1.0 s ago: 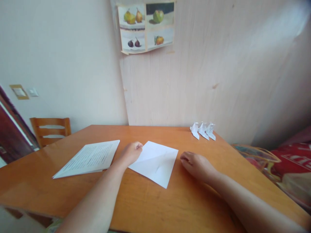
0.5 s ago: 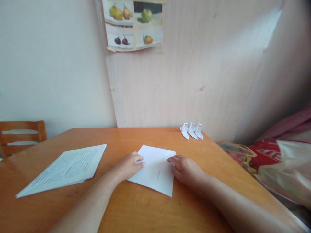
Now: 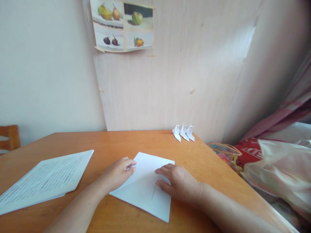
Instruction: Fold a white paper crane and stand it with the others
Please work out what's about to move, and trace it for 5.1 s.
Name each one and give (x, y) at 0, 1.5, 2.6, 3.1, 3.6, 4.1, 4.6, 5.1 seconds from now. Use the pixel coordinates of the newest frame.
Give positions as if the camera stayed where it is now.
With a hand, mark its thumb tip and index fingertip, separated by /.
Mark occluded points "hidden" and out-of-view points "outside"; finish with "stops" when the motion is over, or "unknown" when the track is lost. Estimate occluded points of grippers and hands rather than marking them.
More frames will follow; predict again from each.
white square paper sheet: (145, 184) (149, 182) (148, 180) (147, 177) (148, 171) (153, 174) (155, 175) (155, 172)
left hand: (136, 167)/(137, 166) (134, 173)/(140, 169) (135, 175)/(140, 171) (135, 175)/(140, 171) (133, 156)/(139, 165) (133, 159)/(142, 163) (148, 179)/(154, 174) (146, 186)/(155, 174)
right hand: (159, 184)/(155, 175) (173, 163)/(168, 161) (158, 224)/(152, 175) (159, 212)/(151, 177) (163, 186)/(167, 195) (167, 166)/(170, 171) (164, 169)/(167, 174) (174, 153)/(174, 158)

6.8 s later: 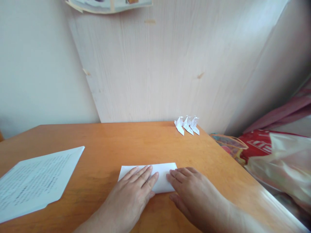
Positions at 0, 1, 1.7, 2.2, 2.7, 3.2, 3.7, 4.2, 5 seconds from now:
white square paper sheet: (152, 176) (154, 178) (154, 179) (154, 179) (154, 178) (152, 177) (152, 178) (151, 180) (152, 184)
left hand: (151, 193)/(159, 176) (153, 193)/(157, 174) (154, 194)/(154, 177) (153, 196)/(154, 178) (153, 195)/(154, 177) (152, 201)/(156, 180) (154, 224)/(157, 181) outside/(158, 181) outside/(160, 183)
right hand: (172, 195)/(170, 186) (174, 195)/(170, 182) (176, 191)/(171, 182) (175, 194)/(174, 184) (173, 197)/(173, 184) (169, 210)/(174, 180) outside/(174, 179) outside/(173, 179) outside/(166, 184)

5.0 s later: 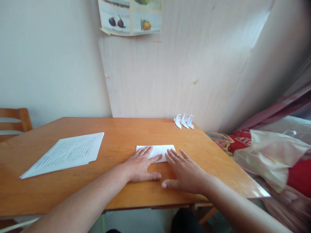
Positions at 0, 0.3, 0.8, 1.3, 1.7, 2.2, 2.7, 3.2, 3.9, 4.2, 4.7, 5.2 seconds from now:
white square paper sheet: (156, 153) (156, 152) (157, 153) (157, 152) (157, 152) (156, 152) (158, 153) (155, 153) (156, 154) (155, 154) (156, 154) (160, 164)
right hand: (163, 188)/(166, 155) (155, 197)/(159, 160) (153, 193)/(160, 162) (172, 184)/(177, 161) (167, 152)/(166, 146) (165, 155)/(165, 145) (165, 154)/(165, 146) (166, 155)/(164, 146) (166, 155)/(165, 146) (166, 155)/(165, 146) (168, 150)/(165, 146) (168, 162)/(164, 155)

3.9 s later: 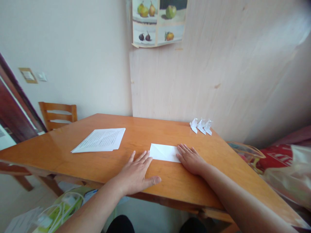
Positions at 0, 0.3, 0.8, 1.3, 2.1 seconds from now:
white square paper sheet: (168, 153) (168, 153) (168, 153) (172, 162) (179, 195)
left hand: (159, 181)/(154, 160) (158, 173)/(150, 155) (166, 170)/(160, 158) (163, 172)/(163, 166) (163, 196)/(163, 199)
right hand: (178, 156)/(178, 147) (178, 155)/(178, 147) (180, 151)/(178, 147) (180, 161)/(176, 155) (194, 217)/(186, 193)

